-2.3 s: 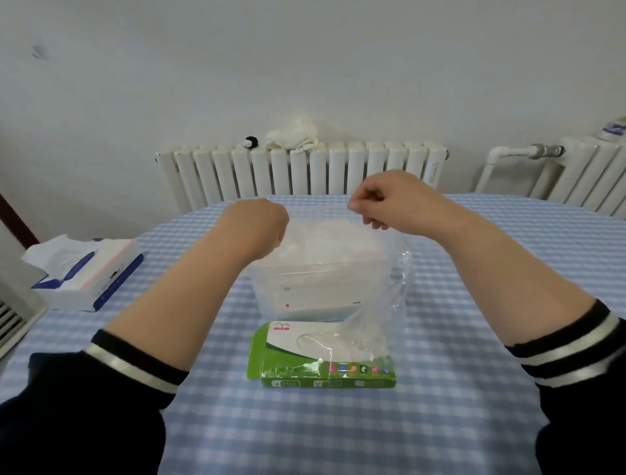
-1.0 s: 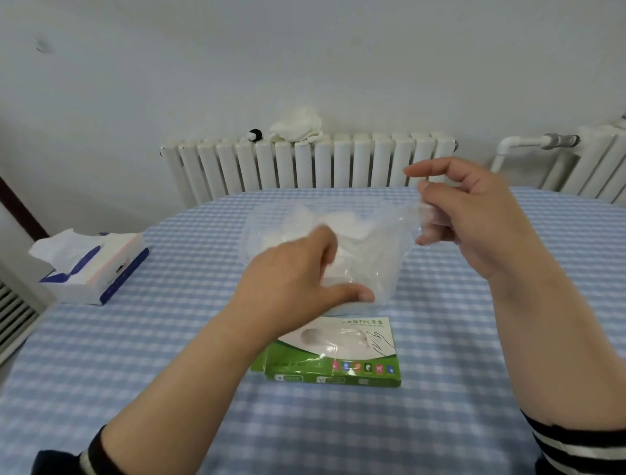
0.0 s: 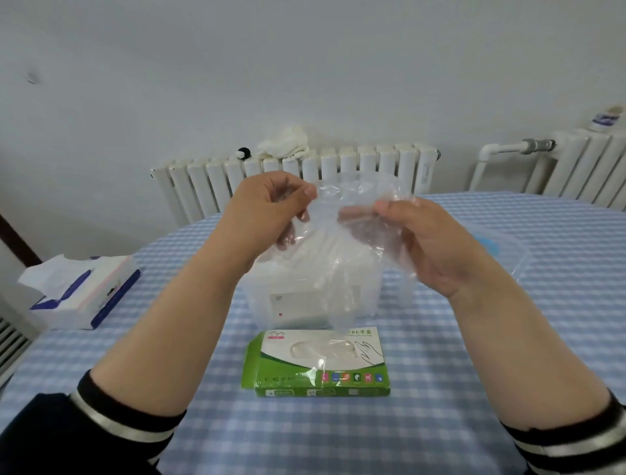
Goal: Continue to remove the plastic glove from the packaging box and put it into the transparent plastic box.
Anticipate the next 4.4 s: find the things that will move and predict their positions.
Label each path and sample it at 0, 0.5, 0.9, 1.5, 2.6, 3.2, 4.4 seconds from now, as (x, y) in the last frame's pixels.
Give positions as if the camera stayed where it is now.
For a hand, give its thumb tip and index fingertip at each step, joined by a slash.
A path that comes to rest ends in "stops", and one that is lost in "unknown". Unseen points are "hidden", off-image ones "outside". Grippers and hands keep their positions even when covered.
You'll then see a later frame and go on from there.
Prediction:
clear plastic glove: (337, 235) (314, 234) (312, 244) (315, 253) hidden hidden hidden
clear plastic glove: hidden hidden hidden hidden (321, 346) (356, 289) (314, 229)
left hand: (312, 187)/(314, 196) (283, 209)/(275, 209) (284, 228)/(277, 219) (308, 244)/(300, 272) (343, 364)/(322, 310) (346, 367)/(319, 307) (293, 185)/(298, 193)
right hand: (367, 210)/(346, 215) (349, 219)/(356, 200) (357, 201)/(340, 190) (336, 225)/(329, 235) (323, 335)/(332, 333) (372, 222)/(368, 238) (330, 193)/(333, 184)

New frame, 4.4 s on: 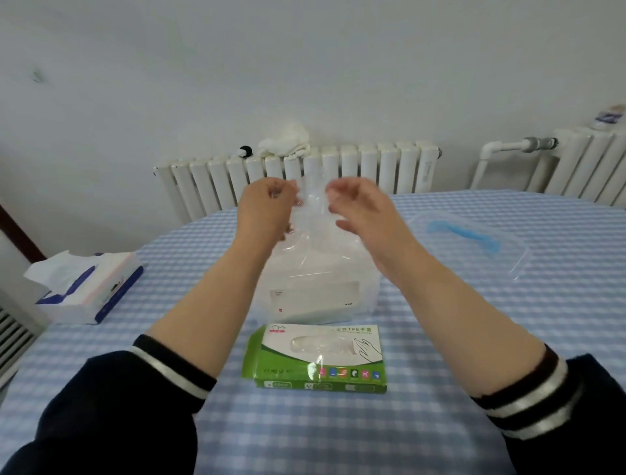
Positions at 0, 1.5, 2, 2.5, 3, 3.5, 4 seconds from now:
clear plastic glove: (313, 225) (317, 245) hidden hidden hidden hidden hidden
clear plastic glove: hidden hidden hidden (329, 333) (344, 286) (371, 281) (361, 250)
left hand: (293, 182)/(298, 190) (277, 248)/(278, 248) (289, 253)/(292, 251) (340, 367)/(330, 306) (340, 371)/(315, 317) (339, 263)/(325, 230) (365, 212)/(359, 184)
right hand: (329, 189)/(332, 181) (377, 208)/(373, 203) (322, 342)/(321, 328) (327, 305)/(335, 315) (373, 201)/(366, 221) (380, 190)/(375, 203) (348, 216)/(360, 199)

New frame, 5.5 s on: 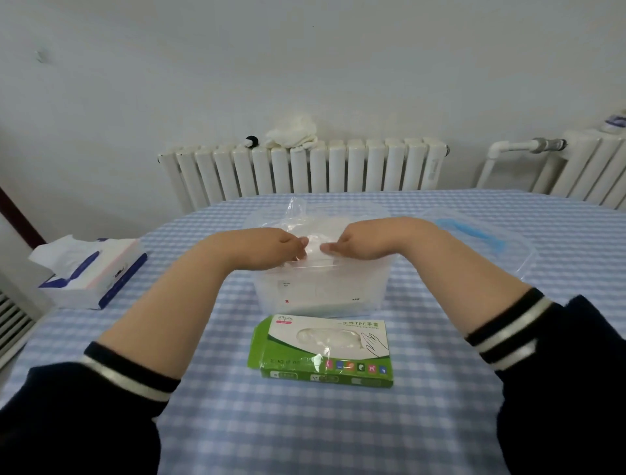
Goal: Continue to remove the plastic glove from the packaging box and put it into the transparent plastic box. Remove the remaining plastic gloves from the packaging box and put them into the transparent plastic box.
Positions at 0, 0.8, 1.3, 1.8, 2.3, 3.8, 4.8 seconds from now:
clear plastic glove: (316, 247) (328, 242) hidden hidden hidden hidden hidden
clear plastic glove: hidden hidden hidden hidden (327, 335) (385, 280) (329, 236)
left hand: (309, 240)/(309, 258) (293, 266)/(305, 243) (294, 210)/(307, 219) (317, 278)/(325, 266) (350, 351)/(332, 290) (367, 215)/(363, 215) (269, 233)/(265, 200)
right hand: (317, 246)/(339, 266) (353, 215)/(359, 215) (362, 204)/(358, 209) (330, 327)/(329, 317) (338, 331)/(347, 328) (399, 219)/(359, 291) (348, 317)/(351, 310)

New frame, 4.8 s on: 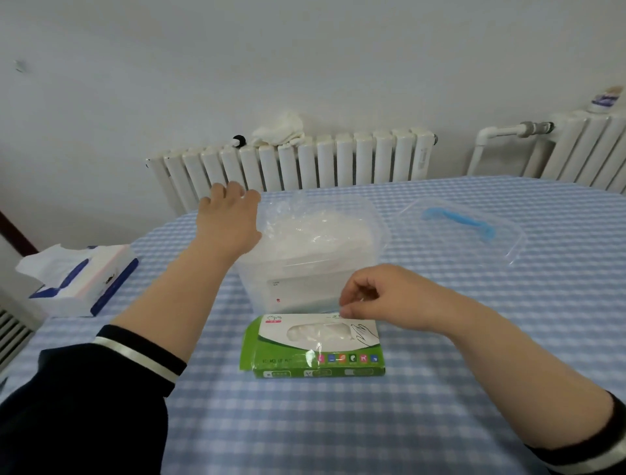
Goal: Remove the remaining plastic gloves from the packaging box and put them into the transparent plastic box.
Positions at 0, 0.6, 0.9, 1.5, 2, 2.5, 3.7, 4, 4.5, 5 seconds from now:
clear plastic glove: hidden hidden hidden hidden (321, 312) (365, 294) (338, 178) (311, 235) (311, 242) hidden
left hand: (256, 231)/(251, 198) (298, 238)/(285, 250) (270, 202)/(284, 196) (302, 286)/(301, 253) (335, 342)/(313, 295) (304, 295)/(281, 258) (298, 156)/(326, 165) (259, 203)/(259, 192) (267, 232)/(278, 246) (279, 237)/(279, 251)
right hand: (336, 310)/(339, 303) (318, 326)/(318, 309) (316, 317)/(321, 309) (333, 324)/(343, 327) (331, 280)/(332, 291) (358, 229)/(353, 258) (313, 220)/(311, 170) (272, 245)/(284, 244) (302, 222)/(297, 225) (354, 160)/(340, 179)

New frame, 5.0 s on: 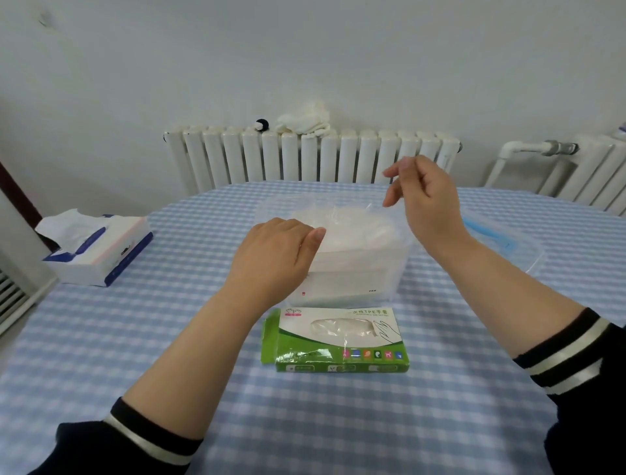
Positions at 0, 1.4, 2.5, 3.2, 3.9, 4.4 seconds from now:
clear plastic glove: hidden (350, 301) (393, 221) (333, 231) (319, 232) (340, 241)
left hand: (320, 227)/(309, 242) (354, 348)/(329, 294) (386, 173)/(383, 180) (304, 194)/(301, 176) (325, 279)/(327, 279) (341, 238)/(303, 258)
right hand: (403, 157)/(385, 175) (369, 268)/(369, 282) (430, 172)/(436, 186) (314, 245)/(324, 247) (331, 237)/(332, 237) (342, 200)/(342, 228)

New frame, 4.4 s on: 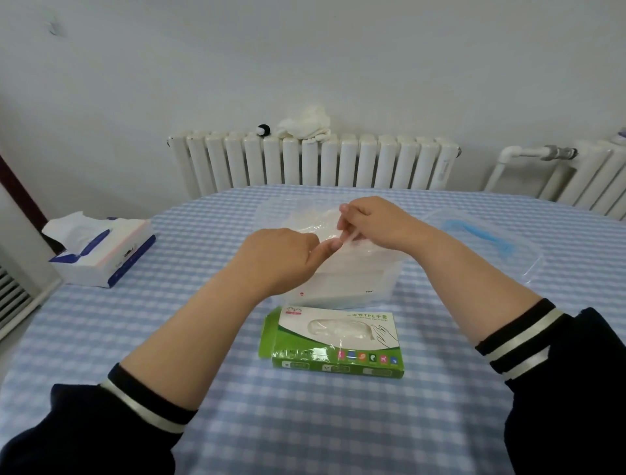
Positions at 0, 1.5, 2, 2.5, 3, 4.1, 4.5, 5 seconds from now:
clear plastic glove: hidden (353, 315) (377, 286) (417, 266) (453, 215) (325, 231) (340, 230) hidden
left hand: (338, 240)/(301, 260) (351, 352)/(331, 285) (355, 353)/(332, 295) (367, 280)/(369, 292) (398, 196)/(400, 194) (311, 221)/(304, 238) (309, 216)/(304, 226) (362, 341)/(348, 293)
right hand: (339, 203)/(340, 231) (359, 280)/(357, 292) (431, 179)/(416, 196) (485, 143)/(461, 170) (573, 150)/(524, 176) (329, 216)/(327, 230) (334, 296)/(339, 296) (345, 314)/(347, 321)

